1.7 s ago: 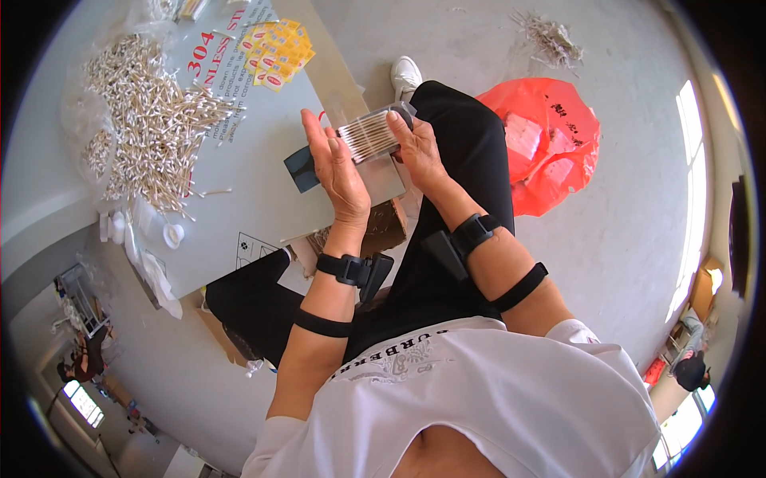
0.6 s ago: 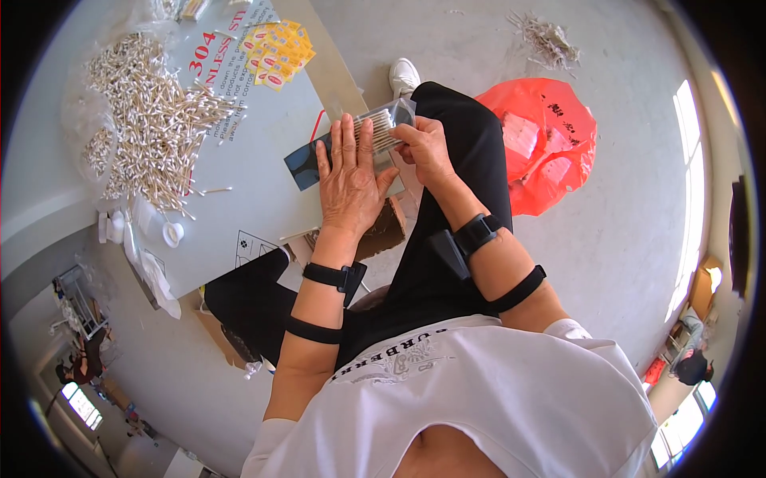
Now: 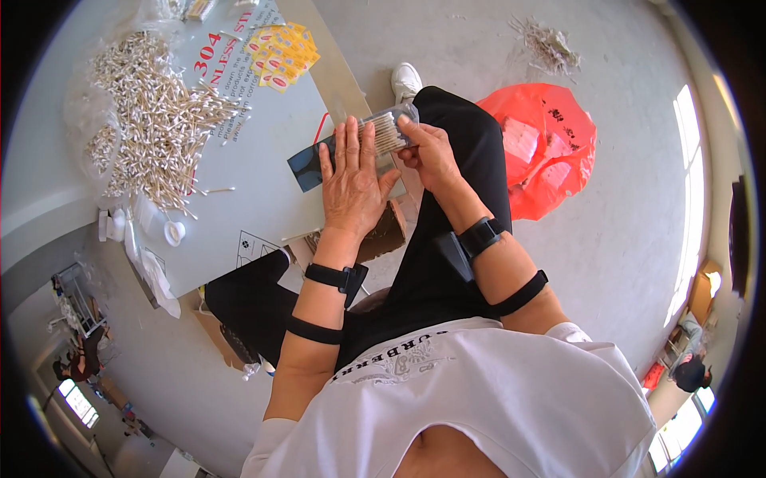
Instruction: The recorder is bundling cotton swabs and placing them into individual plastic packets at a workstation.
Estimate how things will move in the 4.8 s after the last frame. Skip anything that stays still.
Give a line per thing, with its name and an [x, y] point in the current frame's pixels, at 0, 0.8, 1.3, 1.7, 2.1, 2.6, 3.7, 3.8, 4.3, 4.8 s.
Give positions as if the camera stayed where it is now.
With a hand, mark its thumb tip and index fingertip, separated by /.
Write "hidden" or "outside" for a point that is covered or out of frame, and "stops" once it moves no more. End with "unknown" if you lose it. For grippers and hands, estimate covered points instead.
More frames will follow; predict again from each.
dark blue flat card: [311, 165] [325, 162] [322, 159] [292, 166] [303, 167] stops
yellow paper label: hidden [278, 82] [289, 97] [355, 148] [374, 138] [375, 137] [368, 140] stops
left hand: [399, 170]/[368, 122] [295, 89]/[273, 73] [286, 91]/[278, 96] [349, 135]/[339, 138] [360, 131]/[358, 128] [355, 138]/[350, 115] unknown
right hand: [398, 120]/[396, 136] [409, 104]/[395, 131] [386, 113]/[384, 124] [387, 115]/[385, 126] [385, 116]/[384, 123] [395, 106]/[387, 126] [390, 108]/[386, 130] [392, 108]/[385, 131] [397, 107]/[393, 130] [410, 102]/[396, 84]

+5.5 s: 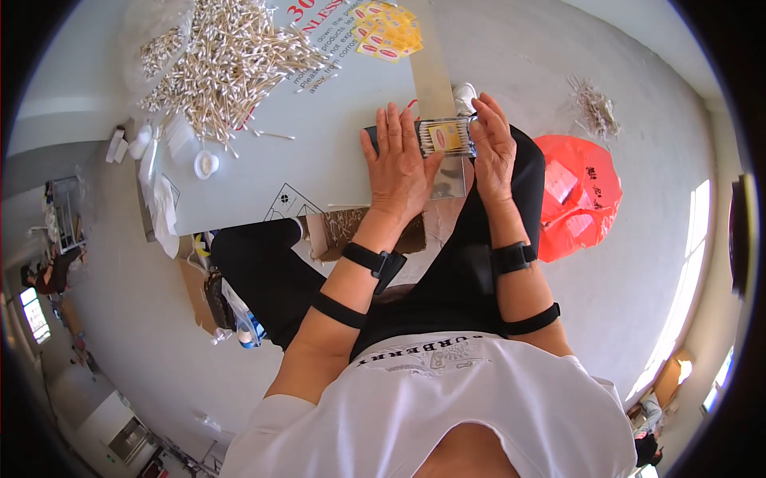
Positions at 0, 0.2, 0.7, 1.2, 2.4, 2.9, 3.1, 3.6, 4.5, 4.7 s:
small bunch of cotton swabs: hidden hidden hidden hidden [276, 103] [317, 116] [318, 116] [330, 151] [336, 168] [337, 167]
left hand: [430, 155]/[401, 113] [371, 155]/[351, 122] [349, 163]/[330, 136] [272, 172]/[263, 148] [272, 120]/[266, 125] [292, 120]/[288, 118] [292, 129]/[290, 123] [309, 145]/[309, 138] [327, 179]/[319, 163] [327, 178]/[320, 165]
right hand: [470, 129]/[471, 102] [469, 149]/[454, 111] [451, 154]/[442, 116] [392, 179]/[390, 159] [383, 172]/[380, 159] [361, 170]/[364, 148] [359, 144]/[363, 125] [345, 145]/[343, 138] [330, 115]/[328, 103] [334, 115]/[335, 104]

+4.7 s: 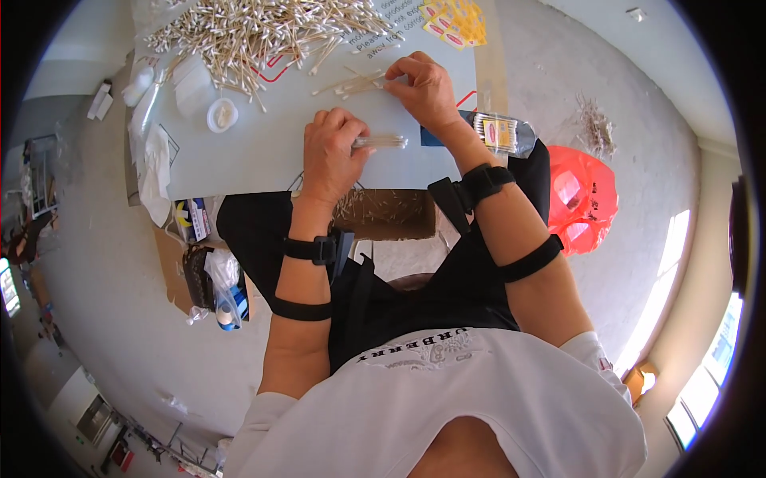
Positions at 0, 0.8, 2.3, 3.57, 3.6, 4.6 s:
small bunch of cotton swabs: [381, 141] [381, 141] [395, 146] [389, 141] [390, 141] [381, 128]
single cotton swab: hidden hidden [378, 82] [371, 101] [371, 101] [409, 214]
left hand: [366, 151]/[363, 136] [371, 147]/[364, 125] [382, 130]/[366, 90] [374, 133]/[358, 103] [374, 133]/[361, 105] [373, 130]/[355, 101]
right hand: [385, 86]/[389, 75] [382, 98]/[388, 95] [388, 88]/[390, 82] [379, 95]/[381, 93] [376, 98]/[378, 95] [402, 186]/[403, 183]

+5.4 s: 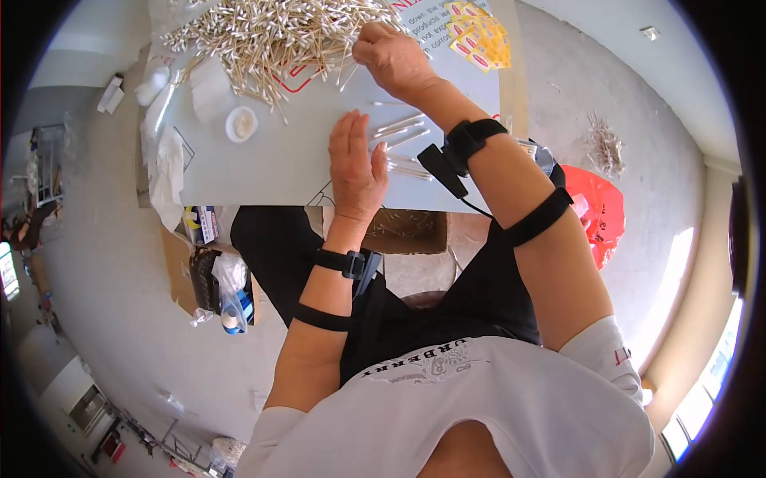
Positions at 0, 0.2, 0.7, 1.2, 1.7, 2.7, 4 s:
left hand: [380, 146]/[365, 116] [377, 145]/[363, 115] [363, 107]/[365, 89] [382, 124]/[392, 116] [398, 182]/[382, 119] unknown
right hand: [364, 59]/[363, 60] [391, 81]/[394, 82] [444, 108]/[446, 106] [409, 204]/[404, 201] [424, 183]/[430, 163] [418, 149]/[413, 131] [419, 155]/[415, 139]

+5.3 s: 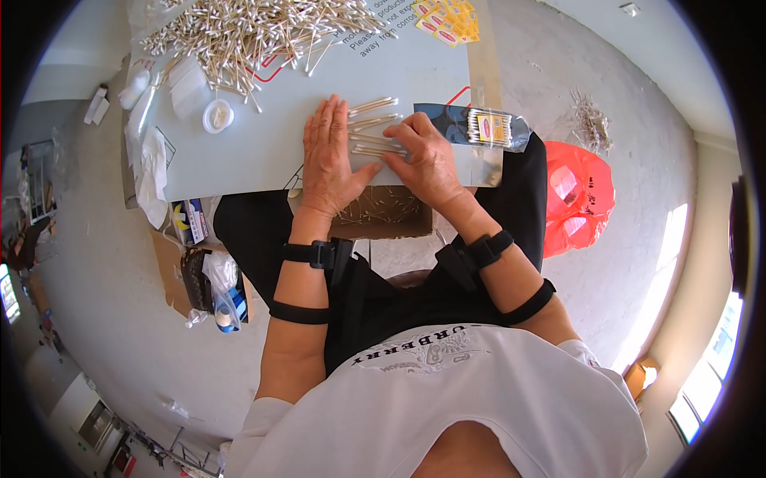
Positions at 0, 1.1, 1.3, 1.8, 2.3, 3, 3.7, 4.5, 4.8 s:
small bunch of cotton swabs: [371, 129] [368, 130] [368, 130] [367, 135] [365, 134] [363, 133] [372, 131] [384, 129] [392, 127]
left hand: [373, 162]/[344, 101] [370, 162]/[343, 101] [369, 160]/[343, 101] [314, 96]/[308, 78] [307, 61]/[301, 62] [309, 68]/[301, 72] [314, 55]/[313, 56] [365, 113]/[360, 99] [375, 114]/[363, 92]
right hand: [389, 154]/[390, 135] [388, 123]/[385, 110] [387, 118]/[384, 107] [388, 125]/[389, 116] unknown

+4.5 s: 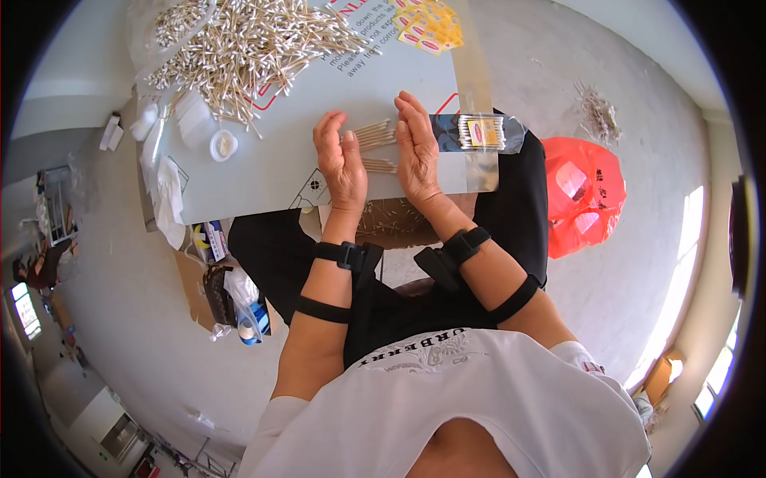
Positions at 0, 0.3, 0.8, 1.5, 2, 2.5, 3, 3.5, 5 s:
small bunch of cotton swabs: [377, 145] [385, 142] [392, 140] [391, 142] [388, 146] [383, 146] [374, 146] [377, 149] [381, 131]
left hand: [358, 131]/[353, 117] [368, 131]/[355, 111] [374, 141]/[374, 135] [371, 145]/[376, 127] [371, 161]/[374, 139] [374, 168]/[373, 159] [371, 169]/[370, 167] [345, 145]/[318, 121] [387, 152]/[373, 105]
right hand: [400, 121]/[396, 101] [404, 116]/[398, 97] [412, 111]/[402, 97] [427, 117]/[416, 100] [424, 130]/[416, 110] [402, 138]/[399, 121] [392, 149]/[395, 148] [402, 133]/[406, 107] [431, 135]/[422, 125]

